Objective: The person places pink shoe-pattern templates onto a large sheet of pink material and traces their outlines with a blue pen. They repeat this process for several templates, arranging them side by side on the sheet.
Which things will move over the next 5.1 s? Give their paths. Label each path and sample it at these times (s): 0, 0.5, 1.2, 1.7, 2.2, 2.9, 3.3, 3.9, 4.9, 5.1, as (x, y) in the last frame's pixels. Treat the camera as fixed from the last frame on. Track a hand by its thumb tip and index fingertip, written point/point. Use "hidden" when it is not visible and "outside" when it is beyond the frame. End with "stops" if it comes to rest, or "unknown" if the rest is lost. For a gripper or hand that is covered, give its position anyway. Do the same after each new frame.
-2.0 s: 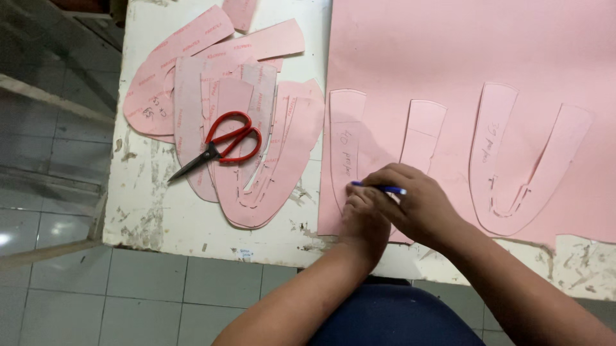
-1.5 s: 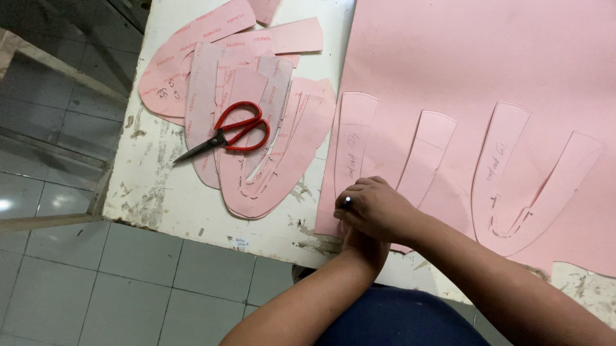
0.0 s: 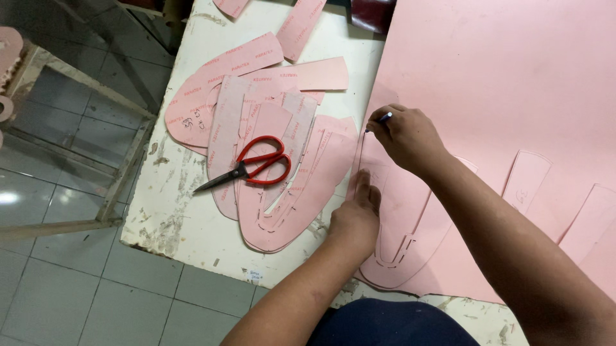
blue pen: (381, 120) (387, 125) (428, 242) (404, 239) (402, 241) (397, 241) (399, 242) (400, 247) (409, 254) (405, 258)
left hand: (356, 220)/(370, 187) (355, 220)/(369, 183) (358, 241)/(359, 192) (357, 239)/(360, 188) (361, 240)/(362, 186) stops
right hand: (371, 124)/(373, 125) (376, 129)/(379, 129) (410, 239)/(402, 233) (383, 236)/(380, 226) (382, 237)/(380, 226) (376, 235)/(380, 227) (377, 235)/(380, 228) (379, 244)/(381, 236) (383, 249)/(383, 242) (381, 252)/(380, 244)

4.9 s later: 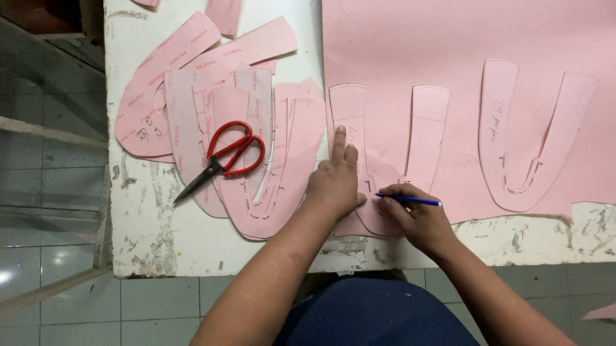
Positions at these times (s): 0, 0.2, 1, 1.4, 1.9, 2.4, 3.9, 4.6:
blue pen: (410, 199) (407, 204) (399, 208) (390, 236) (417, 221) (404, 227) (420, 225) (420, 222)
left hand: (362, 202)/(348, 152) (361, 204)/(345, 152) (363, 209)/(343, 150) (363, 209)/(345, 150) (360, 202)/(346, 165) (363, 212)/(343, 162) (362, 213)/(343, 176) (371, 218)/(344, 169)
right hand: (384, 202)/(382, 195) (383, 206)/(380, 199) (381, 215)/(382, 207) (377, 224)/(372, 210) (395, 224)/(392, 214) (384, 228)/(381, 216) (397, 228)/(396, 219) (395, 224)/(396, 214)

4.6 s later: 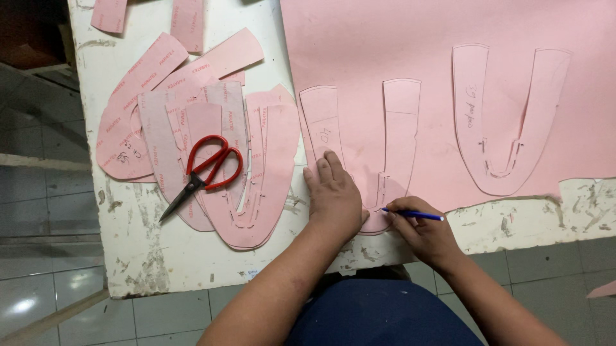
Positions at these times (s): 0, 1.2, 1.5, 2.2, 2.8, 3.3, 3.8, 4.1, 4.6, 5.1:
blue pen: (414, 213) (411, 204) (416, 199) (418, 187) (418, 185) (414, 185) (401, 196) (432, 174) (423, 180) (420, 182)
left hand: (366, 214)/(334, 168) (365, 216)/(333, 164) (366, 216)/(333, 165) (367, 214)/(337, 163) (367, 210)/(380, 181) (365, 209)/(379, 179) (368, 214)/(359, 166) (368, 217)/(341, 168) (366, 210)/(380, 181) (367, 216)/(345, 166)
right hand: (390, 217)/(390, 208) (391, 205)/(393, 196) (393, 203)/(396, 196) (395, 193)/(396, 185) (395, 186)/(396, 177) (392, 187)/(395, 177) (389, 198)/(390, 189) (408, 178)/(406, 170) (401, 182)/(399, 176) (396, 183)/(398, 176)

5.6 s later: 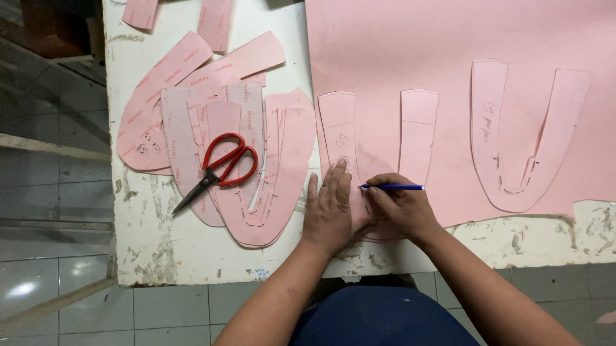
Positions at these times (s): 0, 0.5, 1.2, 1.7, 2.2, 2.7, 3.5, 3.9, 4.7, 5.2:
blue pen: (392, 186) (386, 189) (433, 174) (423, 162) (414, 191) (413, 186) (399, 147) (388, 128) (459, 62) (431, 142)
pink U-shaped template marked 40: (341, 150) (341, 150) (334, 168) (269, 168) (250, 185) (254, 188) (246, 188) stops
left hand: (374, 221)/(346, 173) (375, 219)/(346, 174) (354, 199)/(316, 180) (284, 196)/(282, 189) (272, 196)/(248, 187) (310, 204)/(269, 192) (331, 205)/(324, 180) (341, 201)/(320, 179) (345, 210)/(313, 186) (339, 214)/(308, 190)
right hand: (370, 188)/(369, 181) (364, 192)/(363, 182) (417, 176)/(405, 174) (405, 169)/(394, 174) (391, 208)/(385, 202) (388, 204)/(385, 200) (374, 161)/(367, 155) (366, 147)/(364, 146) (427, 74)/(422, 71) (413, 156)/(406, 155)

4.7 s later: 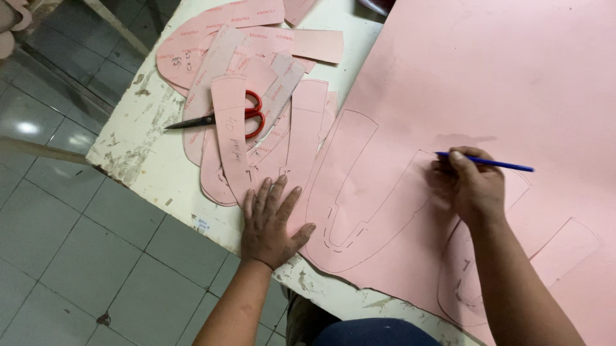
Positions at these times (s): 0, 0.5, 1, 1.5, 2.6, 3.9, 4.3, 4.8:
blue pen: (485, 161) (421, 216) (443, 205) (439, 214) (430, 216) (434, 212) (439, 213) (438, 210)
right hand: (452, 154)/(450, 150) (398, 217)/(394, 212) (412, 207)/(409, 198) (408, 213)/(408, 204) (401, 218)/(401, 213) (401, 213)/(403, 207) stops

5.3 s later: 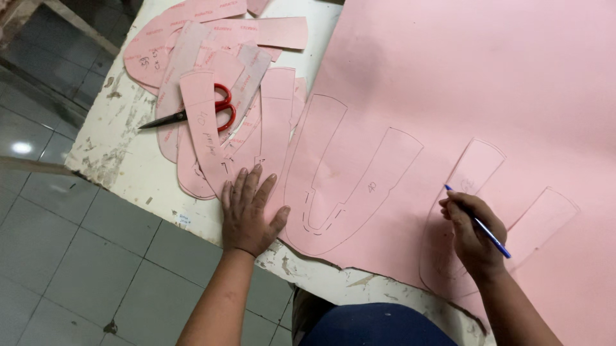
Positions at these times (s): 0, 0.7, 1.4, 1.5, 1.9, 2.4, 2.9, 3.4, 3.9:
blue pen: (478, 222) (511, 248) (426, 210) (397, 207) (446, 258) (424, 204) (423, 158) (425, 200) (421, 197)
pink U-shaped template marked 39: (466, 185) (440, 215) (421, 284) (417, 282) (416, 271) (412, 211) (416, 158) (430, 161) (425, 159)
left hand: (287, 207)/(274, 174) (277, 196)/(264, 162) (283, 199)/(270, 164) (284, 201)/(271, 165) (287, 209)/(280, 179) (324, 218)/(330, 194) (323, 213)/(326, 171) (327, 200)/(324, 169) (324, 200)/(319, 172)
right hand: (452, 208)/(450, 194) (472, 235)/(533, 220) (424, 218)/(416, 180) (395, 207)/(383, 178) (419, 247)/(463, 228) (404, 195)/(431, 170) (403, 154)/(426, 124) (403, 192)/(427, 167) (401, 191)/(421, 165)

